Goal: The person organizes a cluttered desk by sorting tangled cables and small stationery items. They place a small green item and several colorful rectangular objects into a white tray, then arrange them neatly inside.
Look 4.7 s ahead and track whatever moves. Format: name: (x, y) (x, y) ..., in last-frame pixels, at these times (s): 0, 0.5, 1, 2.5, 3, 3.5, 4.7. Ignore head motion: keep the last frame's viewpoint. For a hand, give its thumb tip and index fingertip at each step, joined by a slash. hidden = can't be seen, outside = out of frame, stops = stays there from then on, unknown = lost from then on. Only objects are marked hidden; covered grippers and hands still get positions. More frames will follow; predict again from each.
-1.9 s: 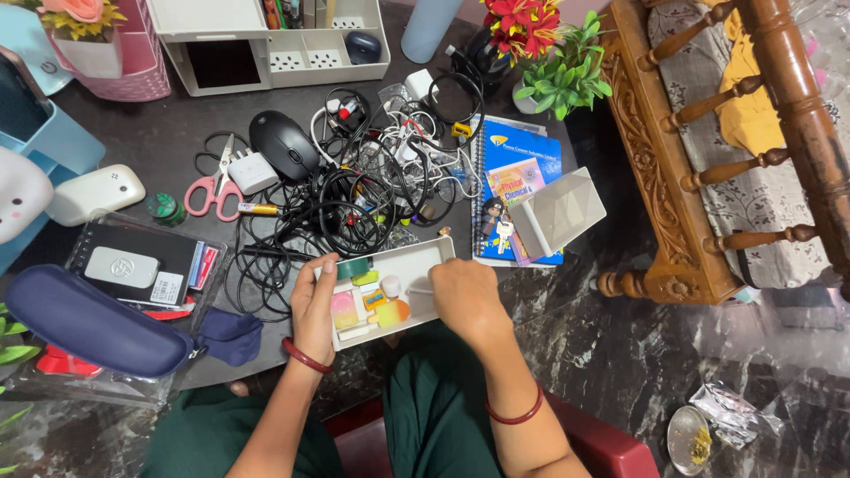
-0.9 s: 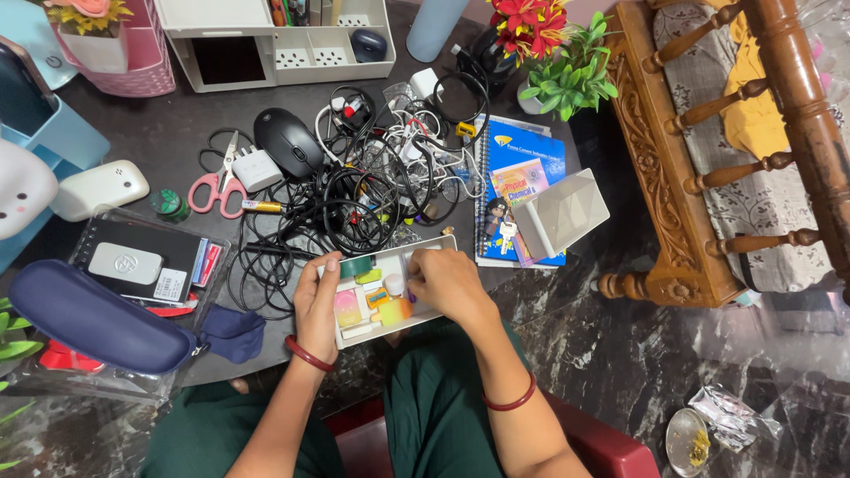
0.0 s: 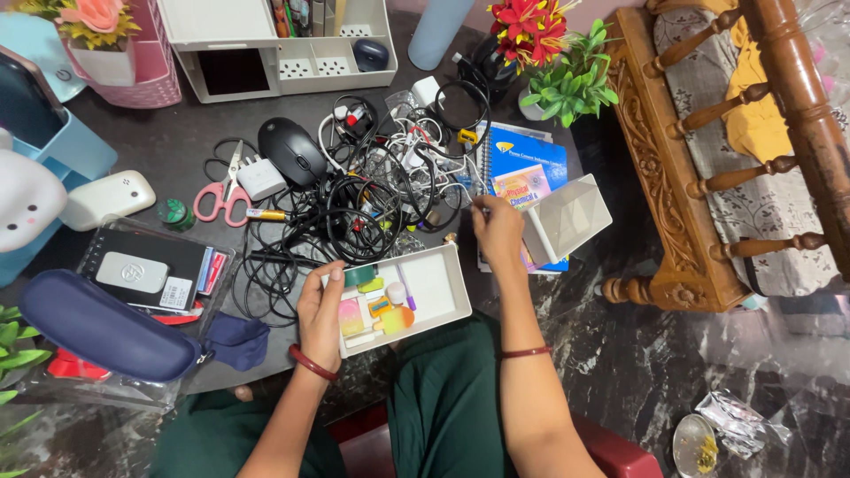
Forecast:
small blue sharpener: hidden hidden hidden (427, 283) (395, 270) stops
right hand: (477, 206)/(478, 198) (471, 195)/(457, 172) (468, 198)/(455, 181) (427, 286)/(427, 272) (401, 276)/(403, 263) (408, 267)/(399, 259) (474, 204)/(464, 181)

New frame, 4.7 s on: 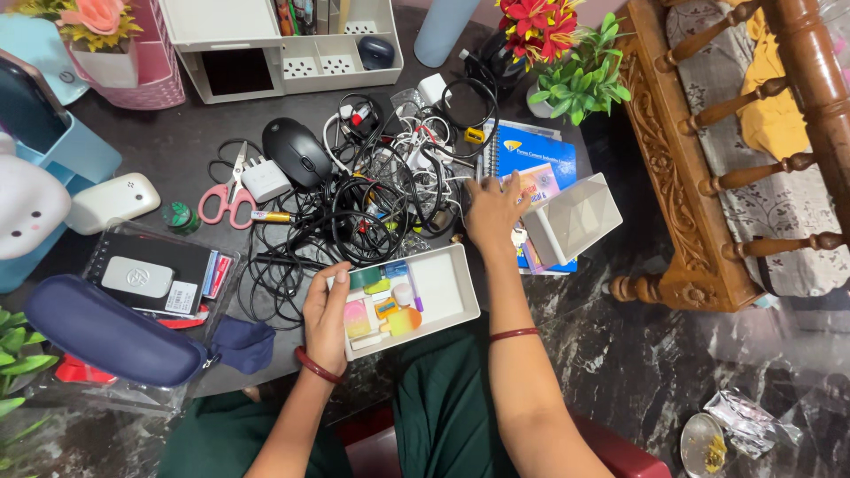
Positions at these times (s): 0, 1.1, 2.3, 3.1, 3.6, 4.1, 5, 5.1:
gray pencil lead case with red label: hidden hidden (455, 196) (489, 203) (437, 273) (430, 280) stops
right hand: (481, 204)/(471, 181) (440, 295)/(442, 284) (456, 196)/(462, 195) (486, 205)/(497, 204) (441, 272)/(457, 268) (439, 283)/(441, 279) (510, 163)/(513, 155) (492, 152)/(494, 140)

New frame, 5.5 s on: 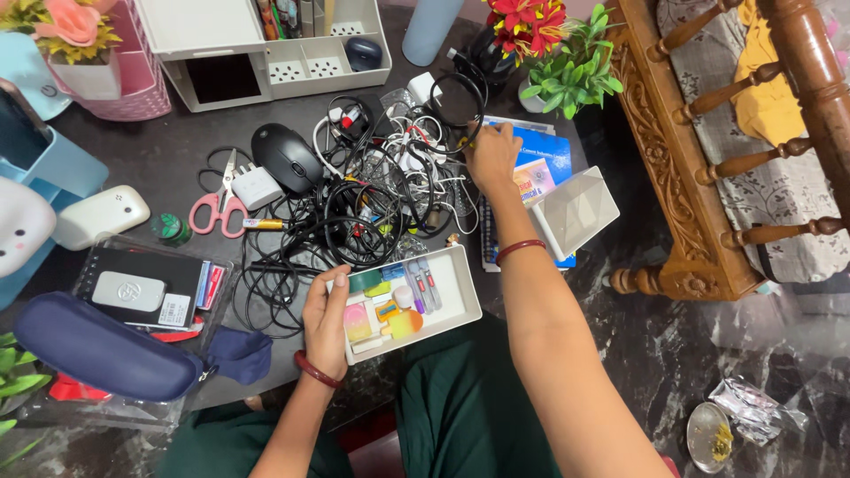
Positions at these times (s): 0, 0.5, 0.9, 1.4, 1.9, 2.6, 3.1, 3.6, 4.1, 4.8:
white rectangular stationery tray: (410, 303) (412, 302) (409, 304) (409, 302) (409, 302) (409, 301) (409, 300) (410, 300) (408, 305) (394, 325)
small yellow sharpener: (466, 141) (490, 162) (432, 295) (458, 289) (448, 291) (434, 294) (413, 292) (410, 281) (411, 281) (418, 377)
right hand: (468, 149)/(469, 124) (498, 162)/(499, 150) (439, 290)/(436, 270) (439, 281)/(451, 280) (415, 293)/(427, 277) (415, 301)/(427, 285) (416, 303)/(417, 271) (435, 271)/(432, 265) (426, 277)/(429, 274) (441, 272)/(445, 263)

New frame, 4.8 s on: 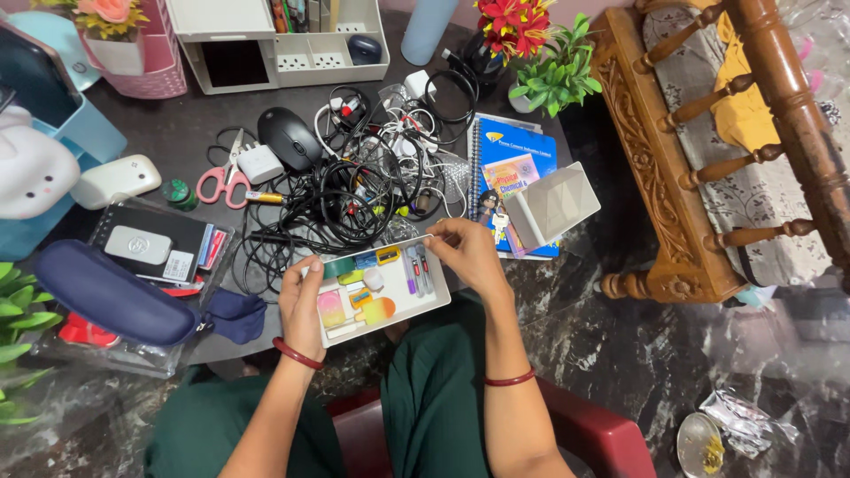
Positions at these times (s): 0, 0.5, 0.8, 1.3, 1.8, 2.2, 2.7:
white rectangular stationery tray: (382, 289) (377, 307) (370, 312) (343, 319) (375, 329) (373, 324) (374, 315)
small metallic trinket: hidden hidden hidden (446, 233) (442, 227) (423, 208) (438, 200)
left hand: (314, 266)/(319, 261) (309, 278)/(324, 277) (300, 279)/(318, 281) (267, 291)/(284, 295) (316, 297)/(331, 303) (314, 293)/(325, 295) (317, 285)/(329, 288)
right hand: (427, 241)/(432, 235) (424, 252)/(426, 248) (437, 236)/(433, 240) (463, 241)/(459, 229) (435, 241)/(443, 248) (423, 216)/(429, 199) (436, 207)/(440, 197)

